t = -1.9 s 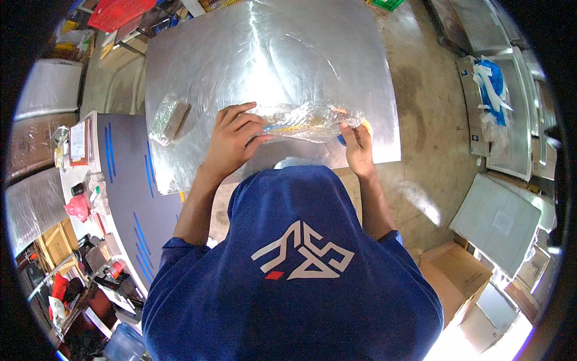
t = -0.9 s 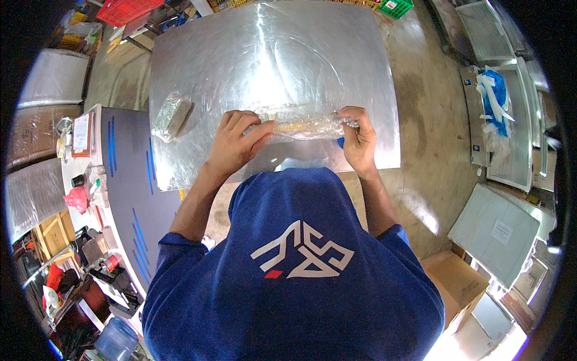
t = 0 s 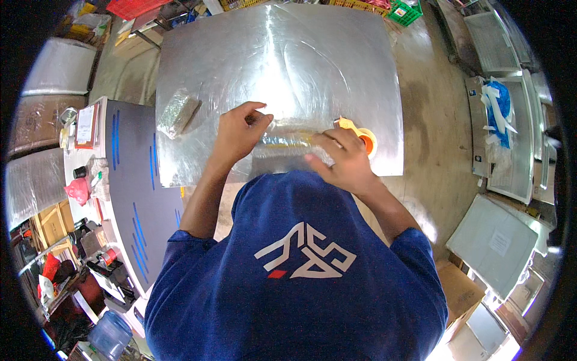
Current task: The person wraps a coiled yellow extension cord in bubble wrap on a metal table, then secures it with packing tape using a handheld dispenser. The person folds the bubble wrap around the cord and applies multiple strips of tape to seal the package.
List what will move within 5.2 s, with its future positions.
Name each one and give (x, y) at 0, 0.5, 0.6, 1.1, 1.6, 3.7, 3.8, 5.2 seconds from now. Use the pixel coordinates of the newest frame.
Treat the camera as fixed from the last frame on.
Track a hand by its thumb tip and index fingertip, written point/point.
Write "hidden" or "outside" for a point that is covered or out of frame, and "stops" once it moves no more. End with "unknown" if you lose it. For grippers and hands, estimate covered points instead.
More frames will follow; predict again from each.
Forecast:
bubble-wrapped yellow extension cord: (290, 137) (295, 159) (295, 159) (294, 160) (300, 156) (299, 150) (300, 151) (294, 126)
left hand: (271, 118)/(264, 112) (278, 167)/(272, 153) (280, 188)/(278, 157) (272, 140)/(269, 134) (278, 171)/(281, 161) (272, 157)/(268, 156) (273, 159)/(268, 156) (262, 126)/(254, 115)
right hand: (312, 155)/(315, 141) (328, 153)/(322, 145) (330, 158)/(322, 150) (324, 164)/(321, 155) (328, 163)/(325, 159) (332, 132)/(333, 127) (331, 130)/(332, 125) (327, 128)/(333, 113)

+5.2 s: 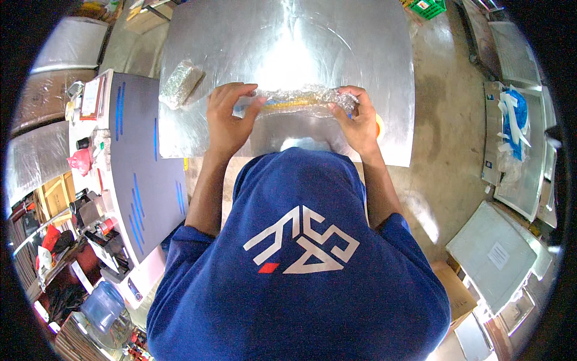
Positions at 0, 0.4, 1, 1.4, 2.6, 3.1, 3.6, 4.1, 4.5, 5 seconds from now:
bubble-wrapped yellow extension cord: (296, 101) (291, 93) (286, 93) (284, 92) (287, 91) (287, 91) (287, 91) (291, 92) (296, 104) (295, 111)
left hand: (261, 99)/(254, 87) (266, 108)/(263, 86) (271, 110)/(269, 95) (279, 113)/(283, 102) (281, 119)/(276, 110) (282, 120)/(277, 112) (281, 118)/(266, 88) (274, 105)/(257, 80) (268, 113)/(264, 107) (291, 119)/(283, 81)
right hand: (332, 107)/(340, 92) (330, 89)/(339, 80) (308, 109)/(302, 96) (303, 105)/(302, 89) (340, 90)/(341, 85) (313, 116)/(307, 101) (306, 114)/(307, 107) (319, 106)/(321, 105) (324, 110)/(336, 74) (319, 97)/(321, 102)

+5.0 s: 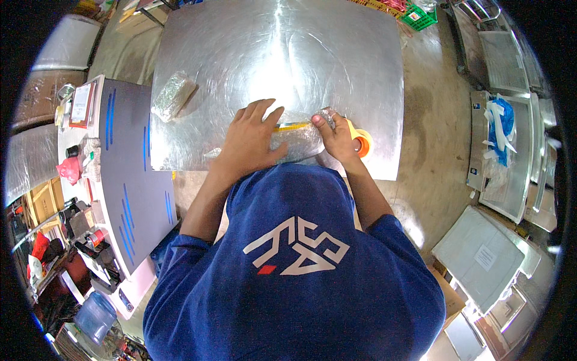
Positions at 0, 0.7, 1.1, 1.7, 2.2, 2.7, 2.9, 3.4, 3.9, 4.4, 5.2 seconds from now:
bubble-wrapped yellow extension cord: (290, 131) (297, 126) (297, 131) (295, 134) (302, 134) (279, 111) (277, 124) (277, 129) (274, 133) (285, 131) (298, 136)
orange and blue tape dispenser: (360, 142) (360, 142) (360, 142) (360, 142) (360, 142) (360, 142) (360, 142) (360, 142) (355, 131) (276, 170) (274, 194)
left hand: (287, 139)/(280, 101) (293, 134)/(290, 125) (296, 137)/(290, 132) (291, 145)/(287, 124) (296, 138)/(298, 122) (267, 152)/(256, 145) (271, 144)/(282, 151) (280, 154)/(280, 153) (273, 166)/(270, 160) (287, 173)/(288, 168) (290, 171)/(291, 165)
right hand: (313, 117)/(315, 120) (316, 130)/(327, 100) (306, 138)/(306, 127) (308, 131)/(308, 128) (303, 139)/(304, 120) (297, 128)/(293, 116) (295, 152)/(287, 141) (318, 157)/(326, 144) (344, 138)/(356, 140) (300, 166)/(296, 168) (300, 177)/(291, 183)

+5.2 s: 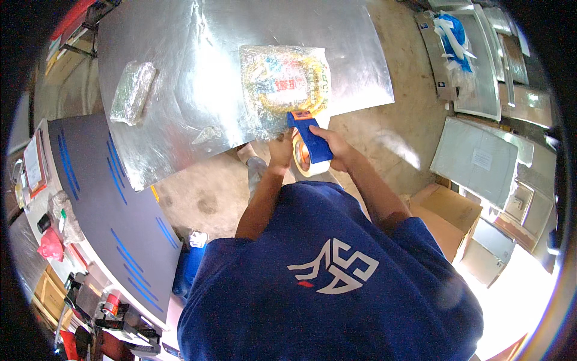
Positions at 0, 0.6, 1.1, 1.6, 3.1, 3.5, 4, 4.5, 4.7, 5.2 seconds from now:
bubble-wrapped yellow extension cord: (285, 88) (289, 89) (297, 83) (288, 65) (279, 25) (271, 27) (262, 22) (266, 26) (273, 33) (273, 44)
orange and blue tape dispenser: (309, 141) (321, 149) (345, 152) (381, 121) (320, 27) (310, 49) (289, 45) (309, 62) (321, 67) outside
left hand: (290, 127)/(288, 121) (297, 116)/(306, 121) (286, 98)/(294, 105) (262, 89)/(291, 96) (270, 41)/(260, 38) (263, 37)/(249, 37) (257, 28)/(237, 22) (258, 51)/(248, 25) (246, 68)/(235, 9) (249, 75)/(223, 32)
right hand: (309, 125)/(300, 137) (312, 143)/(305, 158) (318, 156)/(316, 156) (335, 115)/(335, 118) (326, 54)/(319, 78) (304, 73)/(303, 86) (276, 63)/(273, 80) (291, 81)/(306, 84) (298, 94)/(310, 87) (256, 60)/(258, 35)

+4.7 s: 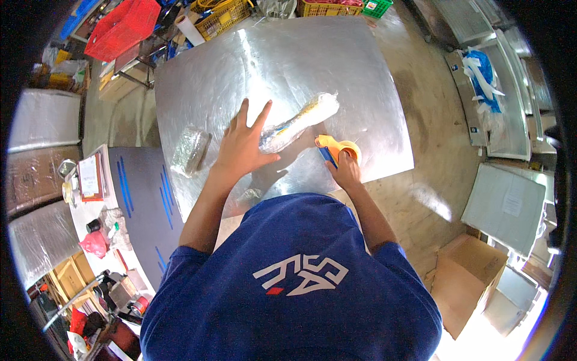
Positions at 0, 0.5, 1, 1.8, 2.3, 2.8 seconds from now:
bubble-wrapped yellow extension cord: (298, 124) (299, 132) (299, 125) (298, 115) (303, 126) (301, 141)
orange and blue tape dispenser: (337, 152) (311, 169) (311, 169) (311, 169) (311, 169) (339, 174)
left hand: (278, 153)/(267, 102) (278, 162)/(258, 123) (261, 142)/(265, 129) (265, 132)/(261, 117) (280, 142)/(270, 133) (319, 174)/(302, 152)
right hand: (326, 162)/(337, 156) (285, 148)/(286, 128) (281, 136)/(280, 130) (277, 126)/(276, 127) (322, 139)/(318, 135) (349, 185)/(359, 181)

